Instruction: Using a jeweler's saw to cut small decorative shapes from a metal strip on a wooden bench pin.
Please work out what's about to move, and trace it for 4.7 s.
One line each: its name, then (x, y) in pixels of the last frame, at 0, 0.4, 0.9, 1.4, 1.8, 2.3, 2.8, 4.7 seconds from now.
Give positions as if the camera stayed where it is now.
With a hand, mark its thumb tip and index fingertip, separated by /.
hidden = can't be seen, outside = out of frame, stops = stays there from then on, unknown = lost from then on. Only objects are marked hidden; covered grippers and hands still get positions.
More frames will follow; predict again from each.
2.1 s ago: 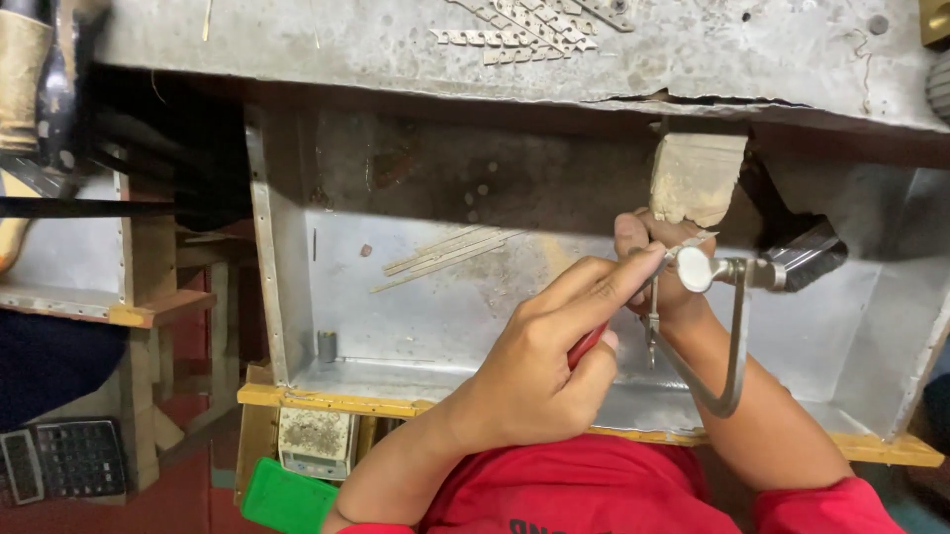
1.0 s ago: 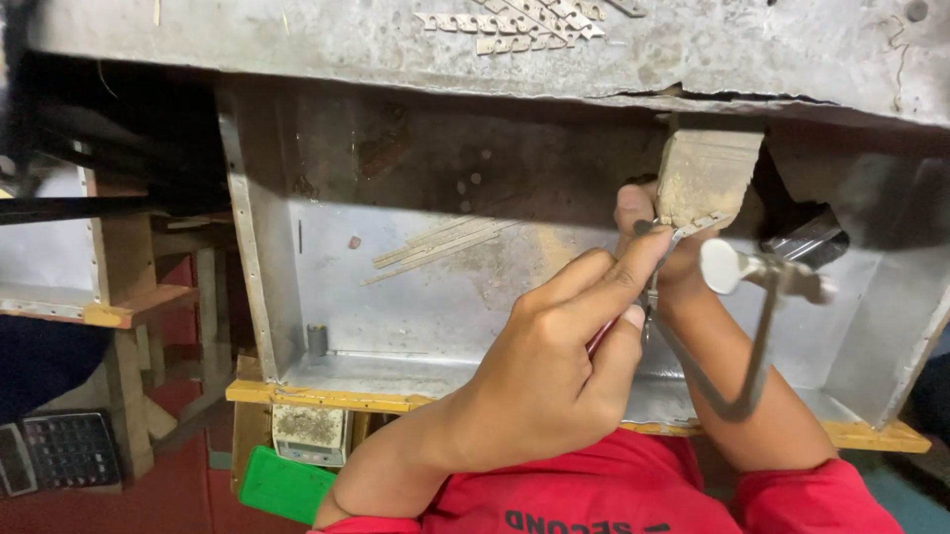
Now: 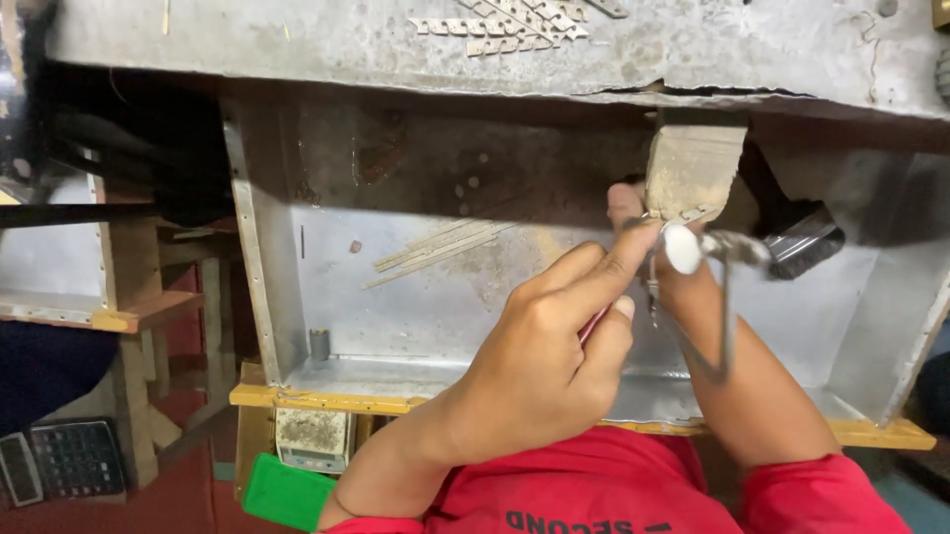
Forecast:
jeweler's saw: (727, 309) (757, 322) (703, 279) (726, 298) (740, 300) (737, 288) (730, 291) (819, 306)
patterned metal strip: (675, 217) (689, 215) (691, 216) (692, 215) (667, 230) (661, 225) (649, 220) (683, 221)
left hand: (613, 303)/(657, 226) (616, 303)/(659, 222) (619, 304)/(658, 229) (620, 306)/(660, 226) (604, 311)/(639, 228) (599, 300)/(638, 220) (595, 303)/(636, 215) (621, 301)/(654, 223)
right hand: (615, 199)/(648, 221) (607, 190)/(642, 227) (607, 195)/(641, 228) (612, 201)/(654, 221) (604, 198)/(642, 248) (599, 204)/(641, 228) (609, 216)/(627, 239) (679, 231)/(665, 227)

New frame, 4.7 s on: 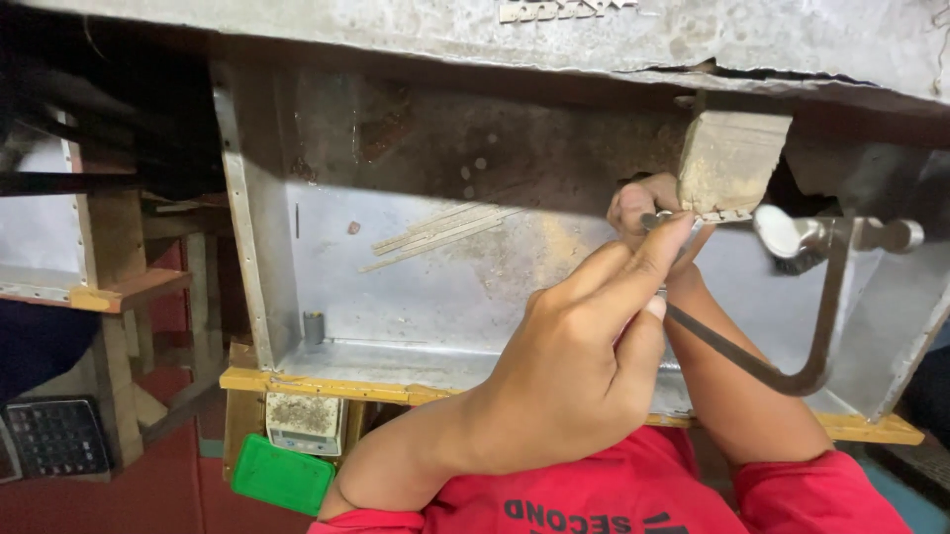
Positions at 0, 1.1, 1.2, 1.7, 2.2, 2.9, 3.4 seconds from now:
jeweler's saw: (830, 304) (729, 279) (749, 294) (736, 286) (741, 311) (732, 286) (762, 287)
red-handled pliers: hidden hidden hidden hidden (622, 334) (619, 333) (594, 327)
patterned metal strip: (720, 217) (693, 225) (695, 227) (694, 224) (723, 218) (699, 229) (698, 224)
left hand: (646, 300)/(686, 217) (641, 306)/(685, 218) (641, 309)/(685, 218) (648, 306)/(686, 219) (654, 305)/(692, 219) (645, 314)/(690, 226) (626, 307)/(672, 216)
right hand: (690, 223)/(674, 218) (609, 208)/(622, 237) (631, 191)/(638, 214) (622, 184)/(648, 217) (619, 186)/(638, 203) (629, 172)/(674, 206) (617, 184)/(660, 229)

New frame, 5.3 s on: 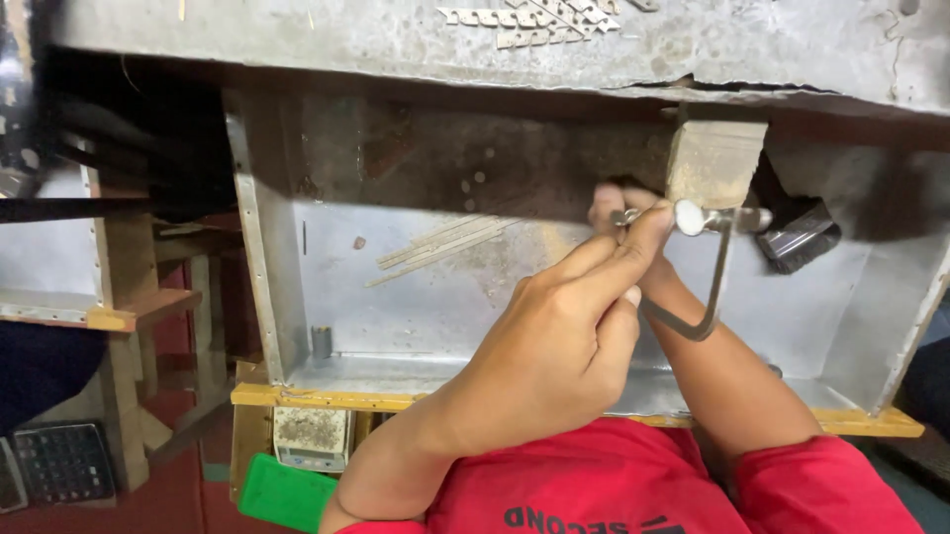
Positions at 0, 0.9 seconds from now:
jeweler's saw: (720, 270) (734, 298)
right hand: (602, 188)/(609, 212) (635, 199)/(635, 217)

